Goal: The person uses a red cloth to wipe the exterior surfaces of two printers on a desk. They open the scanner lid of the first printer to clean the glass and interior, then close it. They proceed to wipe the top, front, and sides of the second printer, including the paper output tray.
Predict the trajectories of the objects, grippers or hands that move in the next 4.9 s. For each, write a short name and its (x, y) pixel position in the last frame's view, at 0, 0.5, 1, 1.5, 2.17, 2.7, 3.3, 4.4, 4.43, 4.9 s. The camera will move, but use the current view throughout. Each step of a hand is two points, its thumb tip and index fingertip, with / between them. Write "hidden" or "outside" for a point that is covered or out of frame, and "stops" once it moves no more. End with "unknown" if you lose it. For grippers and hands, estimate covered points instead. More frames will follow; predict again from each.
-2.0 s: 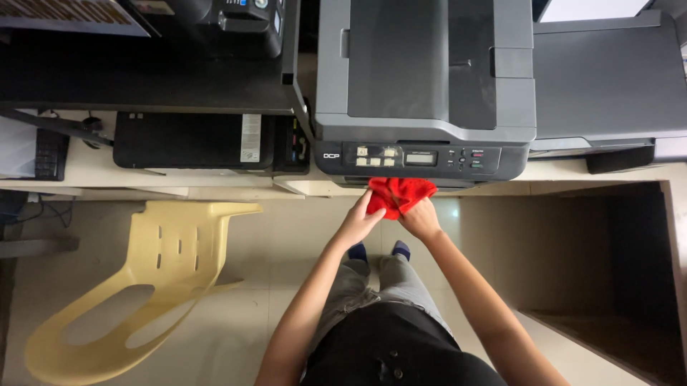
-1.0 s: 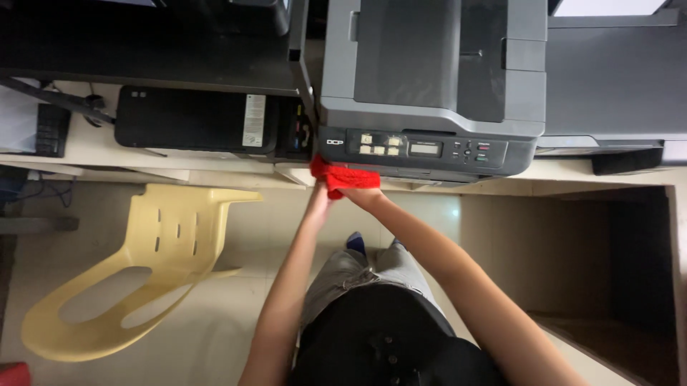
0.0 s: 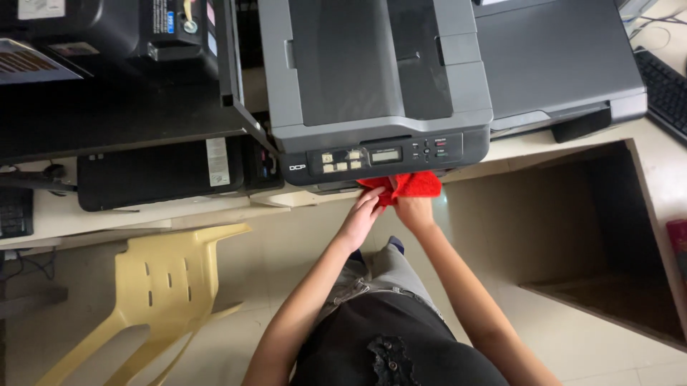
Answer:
red cloth: (400, 187) (376, 200) (365, 217) (333, 210) (380, 211) (364, 198) (409, 212) (374, 201) (366, 200) (371, 205)
left hand: (373, 199)/(382, 188) (349, 207)/(360, 200) (359, 227)/(357, 212) (324, 210)/(321, 198) (372, 221)/(372, 210) (359, 202)/(355, 188) (398, 224)/(400, 215) (354, 200)/(356, 194) (349, 201)/(351, 194) (360, 198)/(360, 192)
right hand: (393, 195)/(389, 170) (391, 197)/(390, 174) (368, 214)/(364, 190) (330, 204)/(325, 181) (391, 216)/(381, 192) (371, 194)/(374, 176) (420, 208)/(418, 187) (375, 194)/(355, 184) (370, 195)/(350, 184) (389, 199)/(372, 186)

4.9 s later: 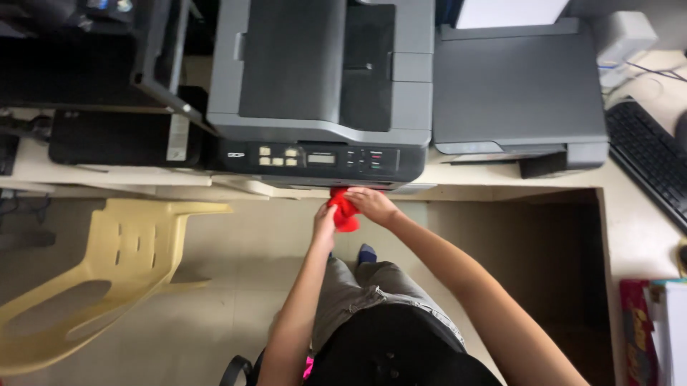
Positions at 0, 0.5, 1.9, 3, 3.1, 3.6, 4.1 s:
red cloth: (343, 211) (407, 203) (480, 165) (477, 74) (484, 74) (488, 101) (483, 102)
left hand: (333, 203)/(336, 197) (390, 204)/(397, 199) (461, 154)/(471, 136) (455, 111)/(436, 98) (453, 111)/(433, 100) (446, 118)/(430, 106) (432, 123)/(423, 109)
right hand: (362, 208)/(347, 193) (415, 200)/(423, 181) (471, 180)/(507, 138) (440, 52)/(438, 27) (446, 64)/(443, 40) (451, 105)/(445, 82) (440, 108)/(437, 83)

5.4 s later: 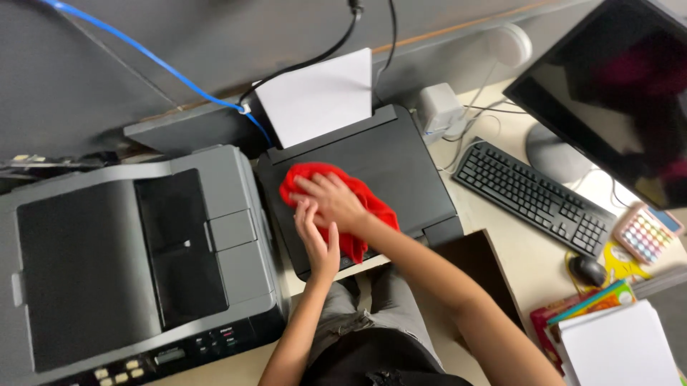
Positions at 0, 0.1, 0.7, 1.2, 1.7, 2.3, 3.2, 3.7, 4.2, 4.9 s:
red cloth: (343, 209) (342, 196) (371, 178) (395, 166) (392, 188) (418, 186) (440, 236) (447, 236) (440, 224) (377, 230)
left hand: (334, 223)/(315, 204) (329, 215)/(308, 197) (360, 203)/(347, 180) (372, 201)/(360, 177) (365, 207)/(346, 183) (381, 226)/(377, 203) (441, 237)/(442, 213) (451, 222)/(451, 201) (424, 245)/(422, 235) (326, 275)/(315, 266)
right hand: (307, 214)/(291, 196) (305, 200)/(291, 179) (338, 167)/(333, 145) (378, 131)/(386, 108) (349, 176)/(352, 152) (389, 169)/(389, 147) (446, 227)/(449, 211) (448, 218)/(436, 209) (440, 261)/(422, 250) (346, 281)/(325, 282)

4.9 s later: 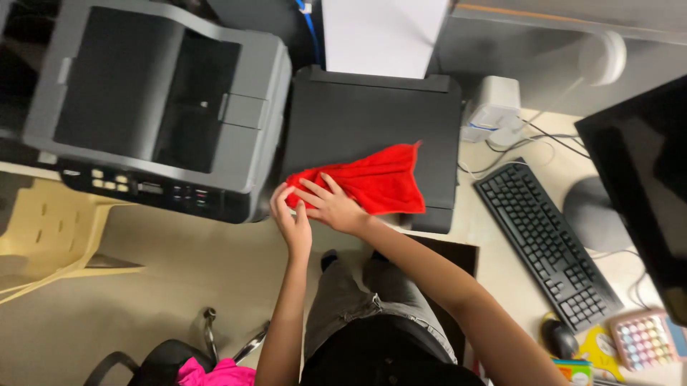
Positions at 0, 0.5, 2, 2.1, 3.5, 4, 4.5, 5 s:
red cloth: (365, 184) (357, 173) (339, 172) (337, 171) (380, 209) (395, 207) (381, 202) (374, 202)
left hand: (299, 201)/(292, 189) (303, 207)/(286, 184) (284, 191)/(291, 179) (290, 188)/(298, 181) (345, 215)/(347, 215) (352, 227)/(353, 228) (349, 228)/(349, 229) (351, 229)/(355, 227)
right hand: (317, 216)/(297, 208) (319, 175)/(317, 151) (299, 203)/(294, 188) (301, 201)/(294, 186) (392, 215)/(389, 206) (377, 193)/(383, 195) (363, 189)/(365, 172) (351, 211)/(350, 189)

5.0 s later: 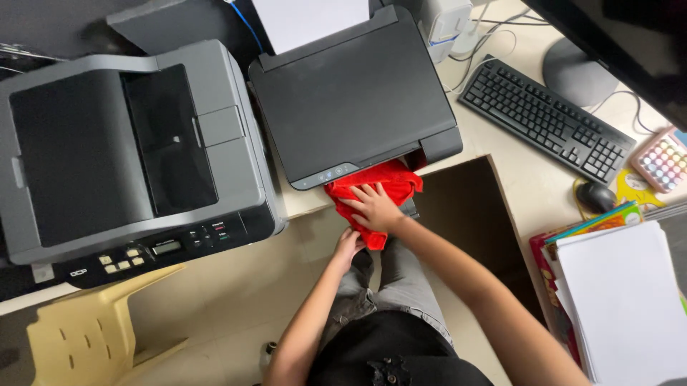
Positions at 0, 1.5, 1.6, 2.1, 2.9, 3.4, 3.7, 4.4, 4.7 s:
red cloth: (374, 196) (396, 237) (401, 237) (425, 226) (393, 226) (404, 224) (383, 228) (391, 224) (413, 237)
black printer paper output tray: (360, 205) (356, 207) (358, 206) (365, 207) (366, 207) (368, 208) (367, 202) (364, 213) (371, 217)
left hand: (358, 231)/(361, 227) (362, 223)/(332, 231) (364, 223)/(333, 230) (365, 223)/(328, 236) (349, 260)/(355, 240) (357, 249)/(364, 237) (357, 251)/(365, 235) (361, 252)/(362, 245) (369, 255)/(368, 253)
right hand: (355, 214)/(345, 193) (405, 237)/(404, 228) (408, 238)/(407, 229) (434, 220)/(429, 212) (369, 264)/(355, 254) (380, 233)/(372, 220) (369, 263)/(351, 262) (400, 234)/(383, 225) (419, 209)/(406, 209)

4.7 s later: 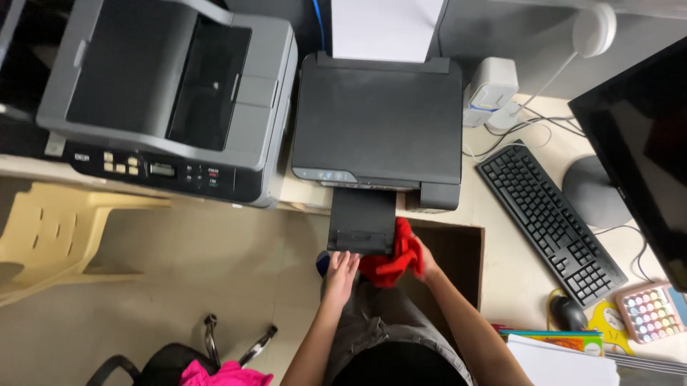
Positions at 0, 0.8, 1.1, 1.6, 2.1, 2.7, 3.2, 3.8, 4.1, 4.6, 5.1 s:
red cloth: (395, 257) (390, 249) (374, 259) (361, 247) (354, 233) (344, 208) (375, 201) (406, 166) (419, 164) (419, 187) (414, 201)
black printer paper output tray: (362, 221) (354, 230) (343, 229) (338, 214) hidden hidden hidden hidden hidden hidden hidden
left hand: (346, 255)/(345, 253) (336, 257)/(337, 260) (326, 254)/(326, 256) (323, 223)/(324, 227) (313, 196)/(317, 191) (297, 191)/(308, 191) (319, 186)/(332, 185) (385, 178)/(394, 160) (387, 189)/(398, 159) (383, 195)/(402, 168) (385, 197)/(403, 167)
right hand: (410, 233)/(399, 229) (389, 239)/(374, 234) (373, 241)/(358, 242) (376, 227)/(357, 224) (368, 220)/(359, 216) (341, 190)/(333, 179) (390, 192)/(390, 189) (394, 179)/(419, 165) (451, 160)/(454, 164) (431, 205)/(435, 202) (423, 200)/(406, 190)

